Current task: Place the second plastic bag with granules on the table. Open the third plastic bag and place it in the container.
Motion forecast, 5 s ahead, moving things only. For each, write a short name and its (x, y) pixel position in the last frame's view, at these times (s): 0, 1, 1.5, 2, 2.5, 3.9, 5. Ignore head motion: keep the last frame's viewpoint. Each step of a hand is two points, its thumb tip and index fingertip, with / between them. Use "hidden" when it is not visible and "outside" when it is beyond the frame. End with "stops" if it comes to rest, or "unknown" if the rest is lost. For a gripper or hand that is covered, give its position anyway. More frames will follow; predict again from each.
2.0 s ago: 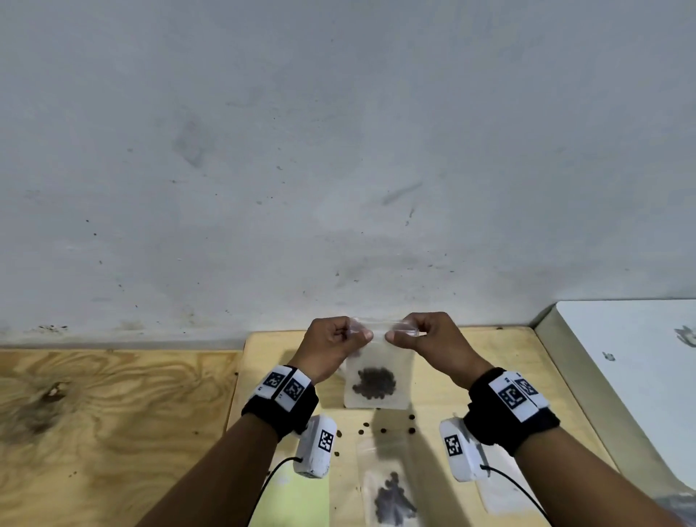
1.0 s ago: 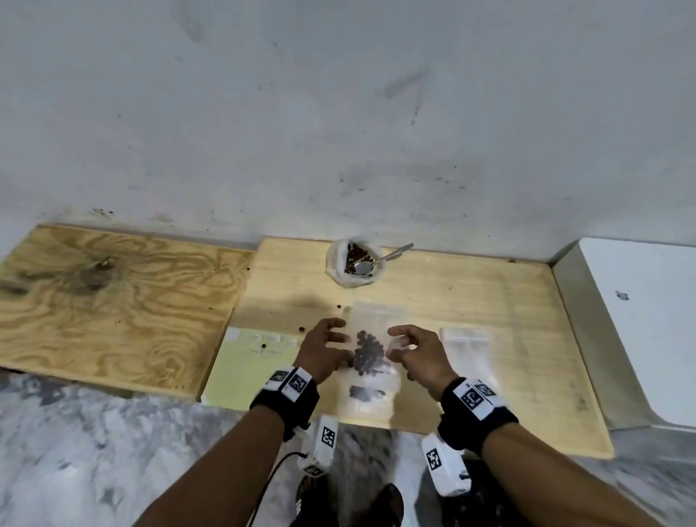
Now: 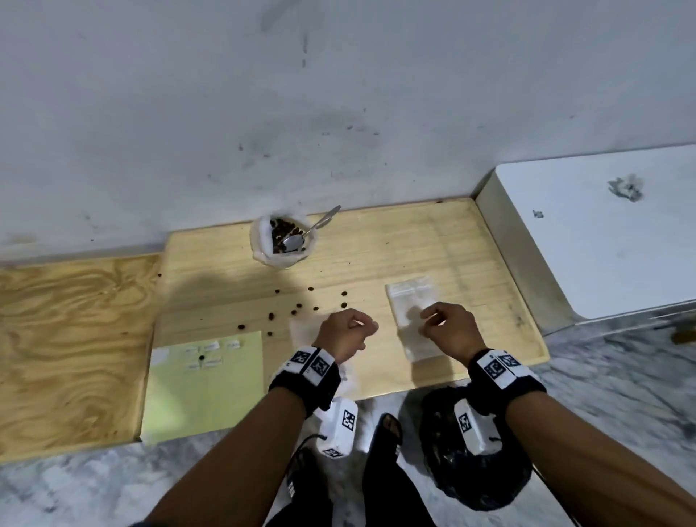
clear zip bag for granules: (415, 316) (440, 299) (441, 277) (376, 232) (232, 206) (236, 160) (227, 190)
left hand: (376, 325)/(372, 326) (412, 318)/(411, 319) (394, 270)/(392, 263) (365, 226)/(361, 223) (269, 198)/(264, 207) (285, 197)/(265, 173) (264, 229)/(243, 200)
right hand: (423, 332)/(421, 321) (439, 318)/(445, 300) (442, 299)/(458, 289) (393, 249)/(381, 243) (270, 223)/(276, 216) (292, 187)/(278, 184) (302, 191)/(302, 188)

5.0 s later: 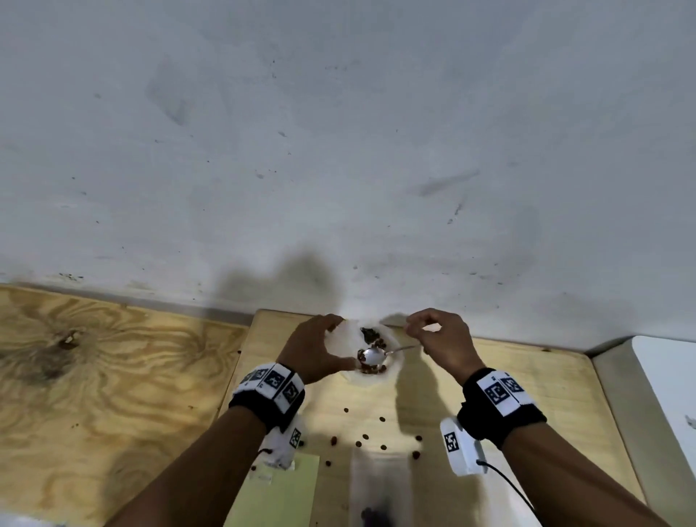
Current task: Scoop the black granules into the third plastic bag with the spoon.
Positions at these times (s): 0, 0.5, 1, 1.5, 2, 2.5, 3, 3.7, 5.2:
clear zip bag for granules: (346, 343) (355, 360) (346, 346) (352, 353) (351, 353) (352, 352) (352, 357) (352, 355) (350, 344)
metal spoon: (391, 351) (396, 351) (397, 330) (390, 353) (407, 345) (397, 335) (403, 350) (392, 356) (426, 344)
left hand: (360, 363)/(344, 320) (365, 382)/(353, 344) (366, 360)/(349, 346) (363, 375)/(349, 334) (359, 379)/(347, 332) (363, 374)/(349, 334) (362, 383)/(350, 337) (361, 381)/(349, 336) (367, 363)/(353, 340)
right hand: (407, 328)/(408, 325) (409, 349)/(416, 348) (408, 336)/(416, 343) (393, 358)/(400, 357) (430, 352)/(440, 354) (408, 338)/(422, 342) (415, 357)/(430, 360) (413, 367)/(422, 365) (432, 358)/(441, 362)

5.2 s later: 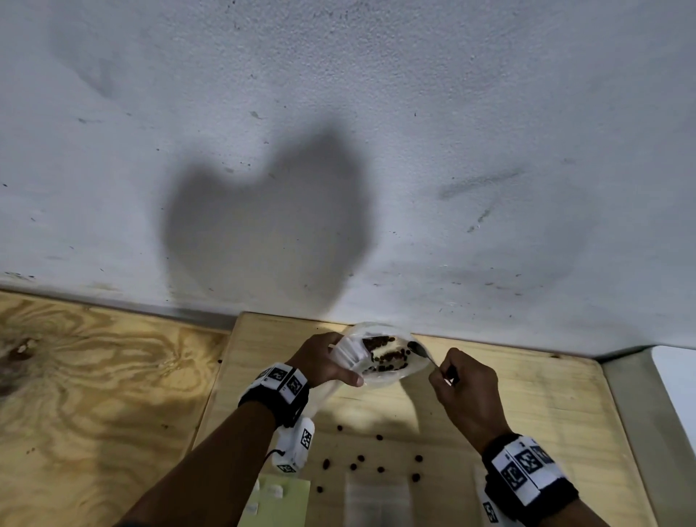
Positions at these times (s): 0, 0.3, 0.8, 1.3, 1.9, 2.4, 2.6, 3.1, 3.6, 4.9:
metal spoon: (432, 362) (416, 360) (399, 350) (388, 351) (384, 354) (390, 351) (395, 349) stops
left hand: (364, 381)/(348, 352) (366, 390)/(345, 348) (356, 382)/(342, 354) (351, 380)/(341, 352) (352, 376)/(338, 346) (361, 374)/(343, 348) (363, 372)/(345, 346) (365, 371)/(344, 343) stops
right hand: (438, 376)/(449, 384) (421, 367)/(427, 375) (404, 353)/(398, 346) (403, 360)/(391, 351) (390, 361)/(382, 353) (397, 361)/(386, 351) (405, 358)/(398, 349) (405, 357)/(396, 347) (405, 356)/(399, 348) (406, 359)/(400, 352)

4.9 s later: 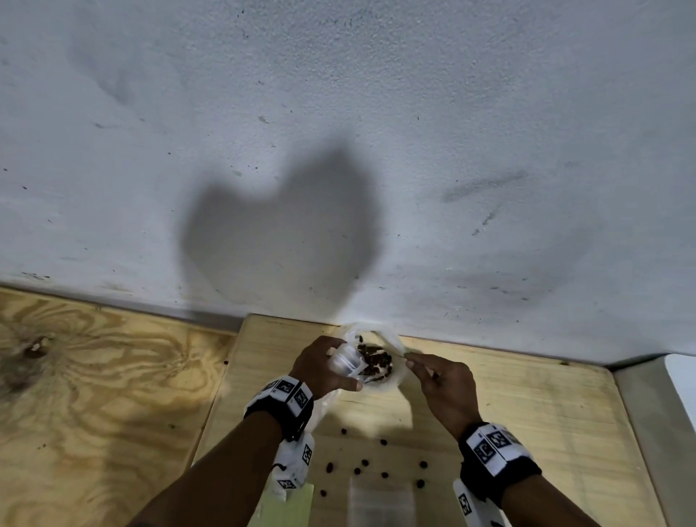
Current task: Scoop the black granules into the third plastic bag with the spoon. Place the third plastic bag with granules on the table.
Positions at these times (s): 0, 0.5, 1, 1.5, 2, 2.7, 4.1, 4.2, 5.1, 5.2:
clear zip bag for granules: (346, 362) (346, 361) (348, 361) (347, 363) (346, 364) (347, 361) (351, 367) (352, 369) (323, 403) (323, 435)
metal spoon: (401, 354) (402, 363) (407, 366) (405, 374) (414, 366) (416, 365) (400, 354) (397, 354) (414, 398) (414, 398)
left hand: (363, 387)/(345, 343) (363, 386)/(345, 343) (363, 386)/(346, 342) (363, 387)/(346, 342) (363, 393)/(347, 345) (360, 389)/(345, 341) (361, 393)/(347, 341) (362, 392)/(348, 341) (364, 397)/(350, 325) (376, 415)/(367, 326)
right hand: (411, 363)/(405, 356) (412, 370)/(403, 362) (418, 373)/(411, 364) (416, 384)/(408, 374) (431, 372)/(425, 365) (439, 373)/(432, 366) (419, 357)/(412, 351) (411, 356)/(403, 348) (415, 360)/(405, 345) (400, 370)/(370, 370)

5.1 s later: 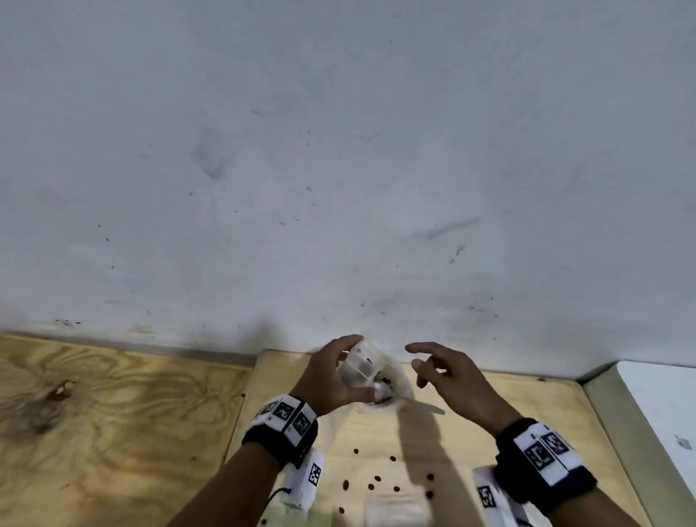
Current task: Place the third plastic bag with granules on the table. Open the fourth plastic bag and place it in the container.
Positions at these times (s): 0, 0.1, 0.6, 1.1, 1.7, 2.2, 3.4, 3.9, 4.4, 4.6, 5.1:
clear zip bag for granules: (362, 367) (371, 370) (384, 424) (416, 478) outside outside outside stops
clear zip bag for granules: hidden hidden outside outside outside outside outside (552, 502) (431, 402) (393, 386) (379, 383)
left hand: (378, 396)/(362, 340) (391, 403)/(377, 337) (372, 369)/(368, 365) (423, 430)/(418, 430) (401, 486)/(403, 488) outside outside (486, 452)/(486, 449) (404, 360)/(399, 350) (392, 359)/(379, 366) (366, 367)/(368, 382)
right hand: (417, 361)/(408, 351) (407, 362)/(385, 364) (406, 383)/(423, 384) (450, 446)/(478, 472) outside outside outside (535, 493)/(539, 469) (455, 394)/(449, 385) (397, 385)/(394, 371) (389, 377)/(394, 379)

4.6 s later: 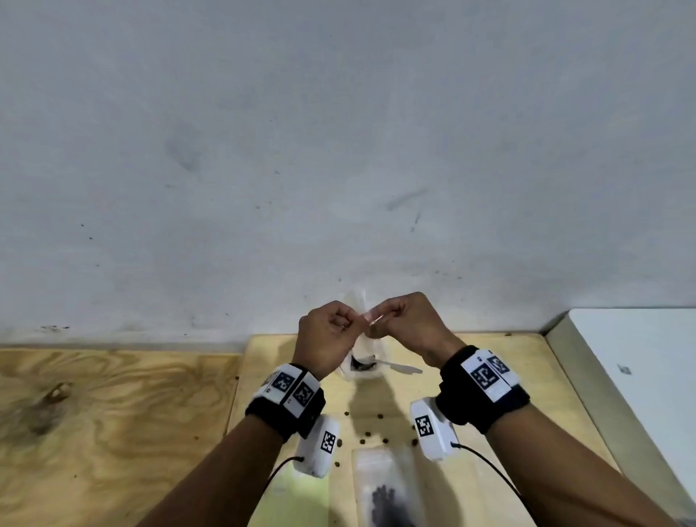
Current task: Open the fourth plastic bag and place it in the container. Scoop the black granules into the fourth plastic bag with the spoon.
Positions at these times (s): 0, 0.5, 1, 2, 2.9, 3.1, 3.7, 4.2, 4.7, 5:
clear zip bag for granules: (364, 331) (353, 332) (370, 329) (357, 342) (354, 348) (349, 346) (345, 352) stops
metal spoon: (391, 365) (391, 365) (391, 365) (391, 365) (388, 350) (390, 330) (386, 339) (384, 348) (390, 331) (376, 325)
left hand: (366, 316)/(355, 324) (344, 328)/(347, 339) (397, 361)/(354, 286) (372, 364)/(355, 310) (365, 373)/(345, 341) (362, 369)/(344, 344) (355, 381)/(339, 349) (356, 385)/(341, 348) (356, 383)/(340, 343) (357, 377)/(339, 342)
right hand: (372, 337)/(368, 326) (365, 333)/(369, 333) (390, 325)/(378, 324) (369, 337)/(374, 339) (404, 352)/(409, 354) (400, 329)/(407, 329) (402, 334)/(408, 336) (399, 349)/(404, 349) (412, 325)/(422, 325) (388, 322)/(398, 323)

